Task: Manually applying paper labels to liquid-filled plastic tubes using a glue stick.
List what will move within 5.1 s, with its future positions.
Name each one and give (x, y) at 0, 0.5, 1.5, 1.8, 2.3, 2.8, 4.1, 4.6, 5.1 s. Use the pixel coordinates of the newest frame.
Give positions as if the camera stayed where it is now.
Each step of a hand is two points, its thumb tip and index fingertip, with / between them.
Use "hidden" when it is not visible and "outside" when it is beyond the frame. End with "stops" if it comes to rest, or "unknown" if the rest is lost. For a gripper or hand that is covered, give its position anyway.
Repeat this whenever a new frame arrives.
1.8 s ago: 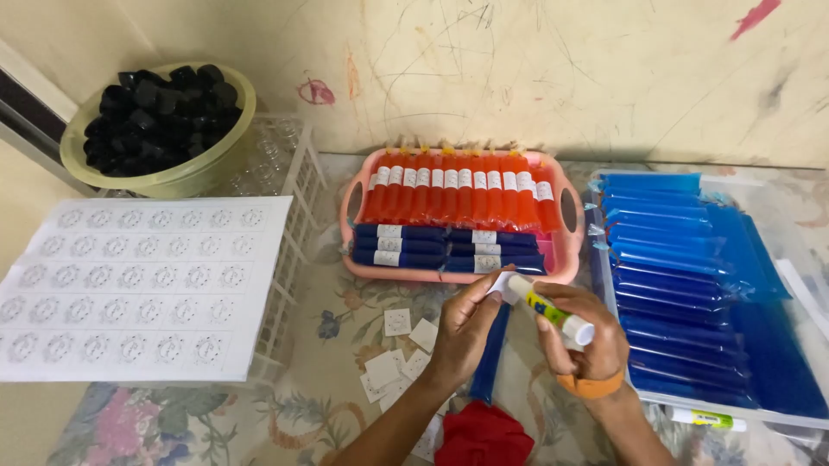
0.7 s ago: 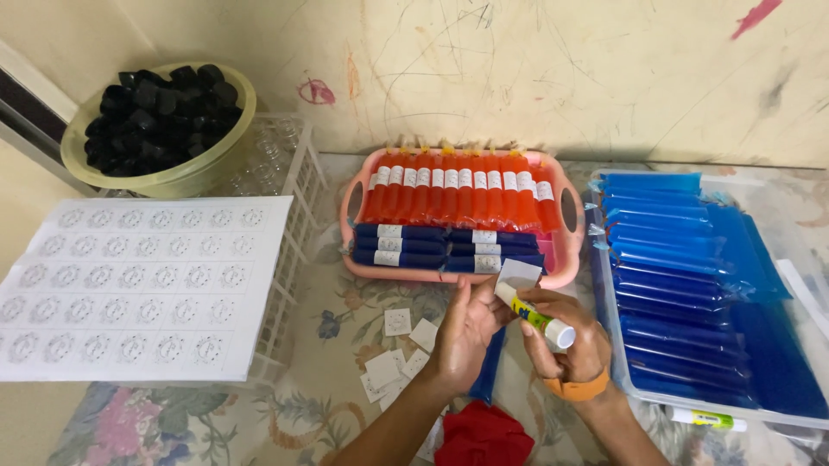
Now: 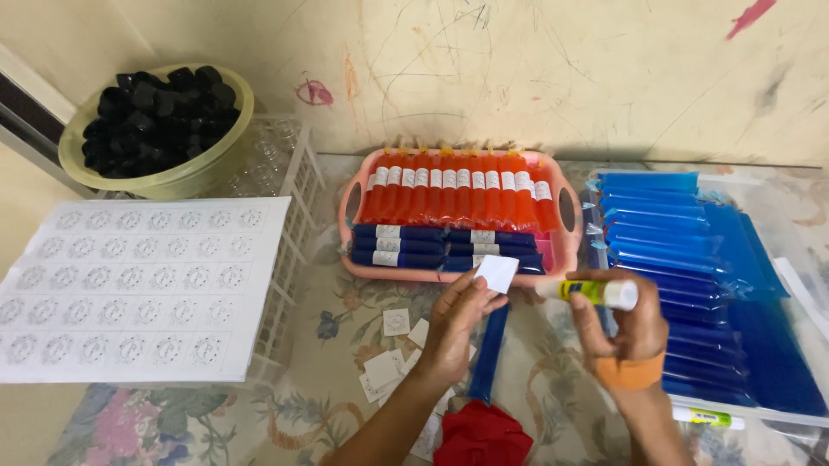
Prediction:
white glue stick with yellow-green label: (587, 291) (547, 343) (541, 350) stops
small white paper label: (495, 273) (489, 271) (522, 286) (532, 277) (543, 281) (573, 274) (516, 307) stops
blue liquid-filled plastic tube: (490, 349) (490, 349) (490, 349) (490, 349) (490, 347) (495, 335) (508, 314) stops
left hand: (481, 286)/(491, 264) (473, 280)/(484, 260) (505, 298)/(523, 280) (495, 305)/(480, 263) (512, 344)/(493, 289) (508, 328)/(513, 295) (503, 302)/(527, 278) (495, 300)/(522, 282) (498, 303)/(518, 267)
right hand: (576, 296)/(596, 279) (531, 340)/(549, 327) (518, 305)/(524, 298) (544, 291)/(549, 283) (554, 297)/(558, 289) (580, 288)/(593, 279) (531, 315)/(545, 273) stops

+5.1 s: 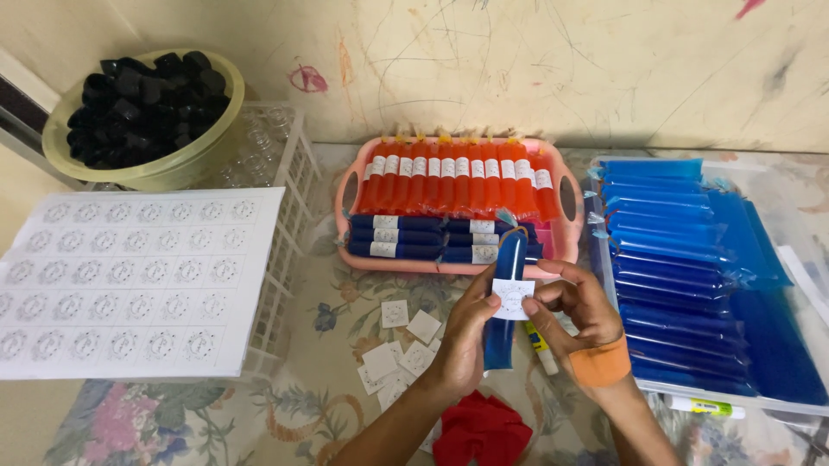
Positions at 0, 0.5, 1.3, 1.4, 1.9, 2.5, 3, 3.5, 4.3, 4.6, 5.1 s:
small white paper label: (512, 299) (510, 299) (509, 297) (509, 297) (508, 300) (504, 301) (493, 295) stops
blue liquid-filled plastic tube: (505, 300) (504, 301) (503, 301) (504, 301) (506, 304) (504, 305) (493, 298) stops
left hand: (496, 297)/(517, 259) (497, 294)/(516, 256) (499, 291)/(519, 259) (498, 290)/(520, 260) (498, 291)/(520, 261) (492, 290)/(521, 265) (481, 284)/(507, 262) (470, 293)/(493, 253) (473, 296)/(497, 253) (478, 293)/(498, 254) (479, 290)/(495, 252)
right hand: (528, 304)/(543, 266) (525, 307)/(541, 267) (523, 303)/(537, 268) (523, 303)/(536, 268) (519, 306)/(542, 283) (516, 307)/(526, 284) (509, 311)/(509, 284) (476, 370)/(495, 282) (480, 372)/(506, 282) (486, 357)/(504, 277) (484, 341)/(501, 272)

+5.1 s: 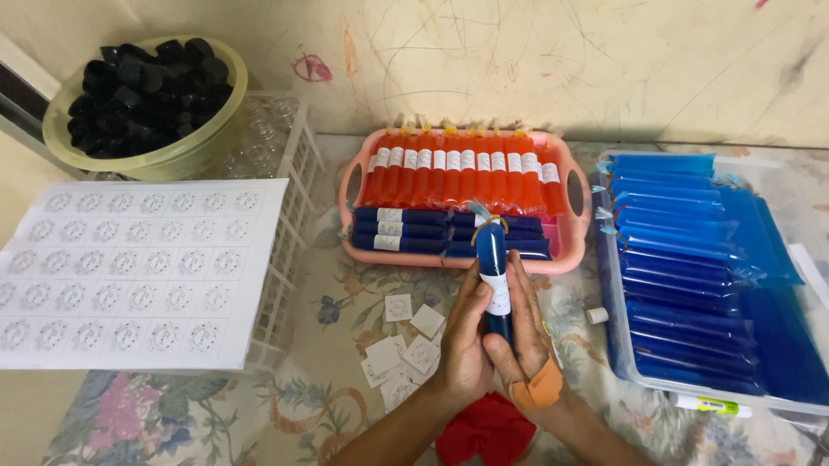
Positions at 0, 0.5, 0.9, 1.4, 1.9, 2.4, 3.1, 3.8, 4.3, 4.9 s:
small white paper label: (496, 294) (511, 288) (512, 290) (516, 286) (508, 289) (508, 289) (509, 288) (509, 277) (494, 281) (497, 291)
blue liquid-filled plastic tube: (496, 294) (504, 290) (505, 291) (510, 289) (502, 294) (500, 295) (501, 295) (509, 277) (496, 285) (497, 291)
left hand: (487, 286)/(504, 247) (505, 291)/(496, 246) (503, 291)/(494, 248) (504, 288)/(515, 254) (497, 281)/(510, 252) (497, 282)/(510, 256) (498, 281)/(514, 260) (488, 280)/(499, 245) (474, 273)/(497, 248) (473, 277)/(501, 249)
right hand: (491, 338)/(509, 268) (508, 308)/(506, 269) (504, 305)/(502, 276) (513, 303)/(506, 265) (505, 307)/(496, 270) (503, 308)/(495, 270) (502, 305)/(496, 267) (509, 296)/(512, 256) (514, 306)/(537, 262) (509, 332)/(509, 271)

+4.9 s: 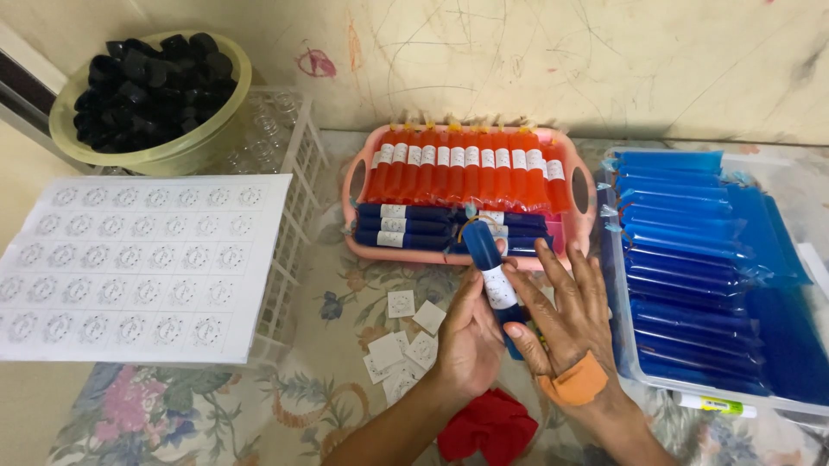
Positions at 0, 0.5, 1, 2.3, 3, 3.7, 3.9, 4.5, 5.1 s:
small white paper label: (499, 287) (486, 280) (477, 275) (492, 283) (495, 281) (493, 283) (492, 283) (486, 276) (507, 288)
blue liquid-filled plastic tube: (499, 287) (486, 281) (477, 276) (492, 284) (493, 283) (493, 283) (492, 283) (486, 277) (505, 288)
left hand: (475, 274)/(503, 245) (465, 267)/(491, 238) (455, 261)/(482, 233) (473, 269)/(498, 238) (476, 270)/(502, 251) (475, 268)/(497, 242) (475, 268)/(496, 247) (468, 266)/(485, 242) (494, 278)/(511, 245)
right hand: (510, 328)/(511, 268) (503, 333)/(499, 275) (503, 336)/(497, 286) (507, 330)/(503, 276) (503, 331)/(494, 281) (497, 325)/(503, 265) (497, 325)/(501, 264) (514, 305)/(513, 276) (511, 298)/(523, 272)

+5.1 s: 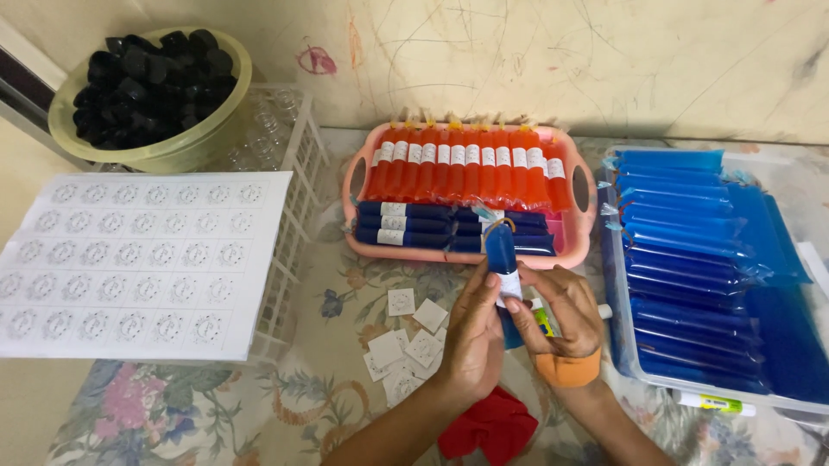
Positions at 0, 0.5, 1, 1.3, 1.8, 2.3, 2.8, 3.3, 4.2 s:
small white paper label: (508, 287) (517, 291) (526, 300) (526, 307) (522, 300) (512, 291) (517, 296) (521, 299) (515, 293)
blue liquid-filled plastic tube: (506, 287) (513, 291) (524, 296) (527, 298) (522, 299) (512, 292) (517, 298) (521, 301) (515, 296)
left hand: (495, 277)/(512, 244) (503, 283)/(511, 243) (511, 291)/(532, 256) (522, 295)/(534, 258) (511, 286)/(533, 260) (496, 271)/(519, 251) (503, 277)/(528, 264) (508, 279)/(532, 263) (503, 273)/(531, 255)
right hand: (513, 297)/(524, 271) (511, 298)/(529, 281) (523, 291)/(542, 281) (526, 289)/(543, 283) (538, 287)/(546, 282) (516, 315)/(529, 274) (528, 296)/(539, 269) (532, 286)/(543, 268) (526, 300)/(536, 270)

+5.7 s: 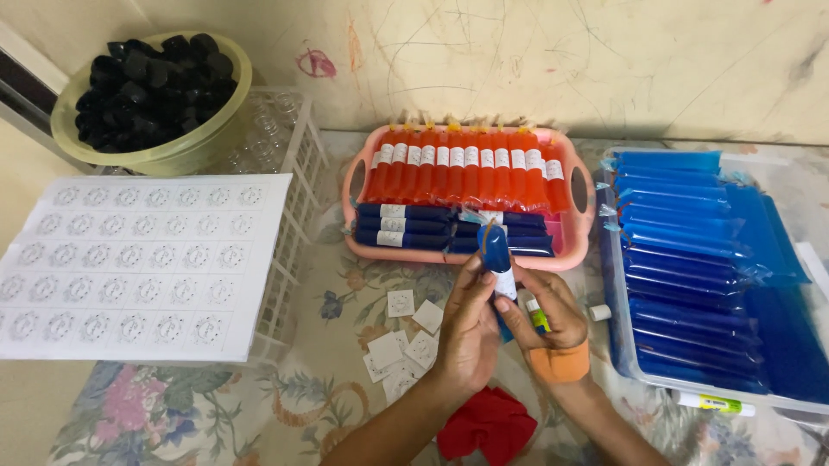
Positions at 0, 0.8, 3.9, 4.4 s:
small white paper label: (505, 283) (580, 224) hidden hidden
blue liquid-filled plastic tube: (501, 282) (573, 233) hidden hidden
left hand: (489, 276)/(490, 252) (320, 255)/(307, 207) unknown
right hand: (501, 299)/(514, 268) (569, 237)/(571, 225) (597, 323)/(571, 308) (595, 322)/(572, 309)

